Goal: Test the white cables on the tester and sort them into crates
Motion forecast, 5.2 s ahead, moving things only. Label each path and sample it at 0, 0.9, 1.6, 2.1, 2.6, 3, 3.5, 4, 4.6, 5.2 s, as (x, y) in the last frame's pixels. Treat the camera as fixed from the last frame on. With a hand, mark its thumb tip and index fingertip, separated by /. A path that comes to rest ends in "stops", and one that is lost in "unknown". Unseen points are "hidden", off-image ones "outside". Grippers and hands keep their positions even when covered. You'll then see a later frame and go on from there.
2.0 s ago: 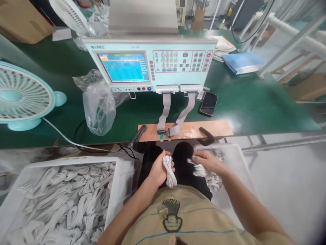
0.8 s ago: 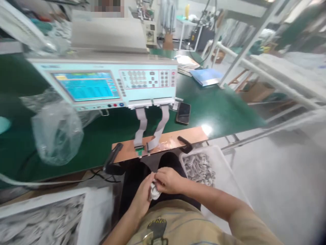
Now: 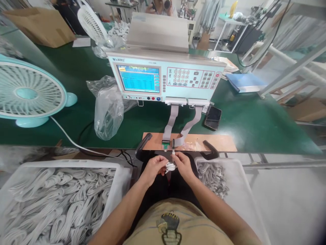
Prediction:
coiled white cable: hidden hidden hidden hidden outside (156, 170) (160, 171) (163, 186) (171, 188) (173, 192)
left hand: (168, 161)/(167, 163) (166, 156)/(166, 162) (167, 153)/(170, 156) (55, 221)/(52, 219) (16, 241)/outside (162, 158)/(163, 156) (167, 152)/(166, 157) (166, 165)/(168, 171) (168, 166)/(175, 167) (176, 170)/(181, 176)

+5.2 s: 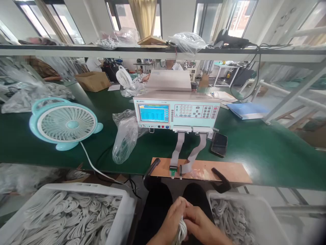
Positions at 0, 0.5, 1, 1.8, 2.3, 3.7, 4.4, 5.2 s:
coiled white cable: (181, 230) (183, 211) (182, 213) (181, 213) (181, 215) (181, 196) stops
left hand: (184, 200)/(189, 209) (181, 204)/(185, 205) (180, 202)/(178, 209) (179, 201)/(178, 208) (178, 202)/(178, 209) (174, 186)/(175, 193) (173, 180)/(175, 188) outside
right hand: (183, 222)/(184, 232) (184, 204)/(184, 209) unknown

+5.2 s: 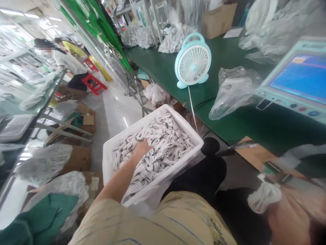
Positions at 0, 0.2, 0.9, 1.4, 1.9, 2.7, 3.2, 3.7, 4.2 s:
coiled white cable: (258, 197) (257, 196) (262, 199) outside hidden hidden hidden hidden hidden
coiled white cable: hidden hidden (235, 191) (234, 198) (223, 226) (260, 205) (258, 198) (260, 199) (265, 202)

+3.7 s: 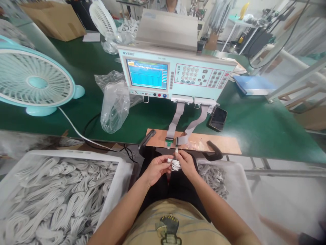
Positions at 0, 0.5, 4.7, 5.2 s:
left hand: (170, 164)/(173, 158) (171, 155)/(172, 160) unknown

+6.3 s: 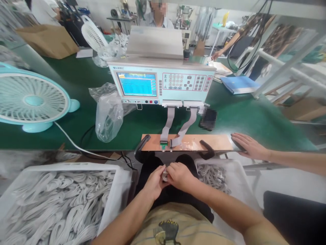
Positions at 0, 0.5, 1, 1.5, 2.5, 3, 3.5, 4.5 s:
coiled white cable: (165, 176) (170, 167) (167, 166) (167, 165) (166, 162) (166, 162) (165, 162) (195, 180)
left hand: (166, 167)/(165, 170) (169, 160)/(168, 163) (166, 160)/(166, 161) (164, 156)/(163, 162) (104, 173)/(107, 171) (105, 183)/(97, 184) unknown
right hand: (169, 174)/(168, 174) (172, 157)/(170, 160) (170, 155)/(168, 158) (169, 153)/(168, 156) (168, 154)/(168, 154) (167, 154)/(167, 154) (168, 152)/(166, 155) (191, 169)/(193, 173)

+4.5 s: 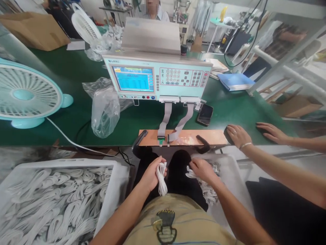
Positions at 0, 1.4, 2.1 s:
coiled white cable: (161, 178) (166, 160) (164, 157)
left hand: (163, 158)/(165, 161) (165, 154)/(164, 158) (161, 149)/(162, 155)
right hand: (188, 162)/(190, 166) (169, 151)/(170, 153) (167, 148)/(169, 152)

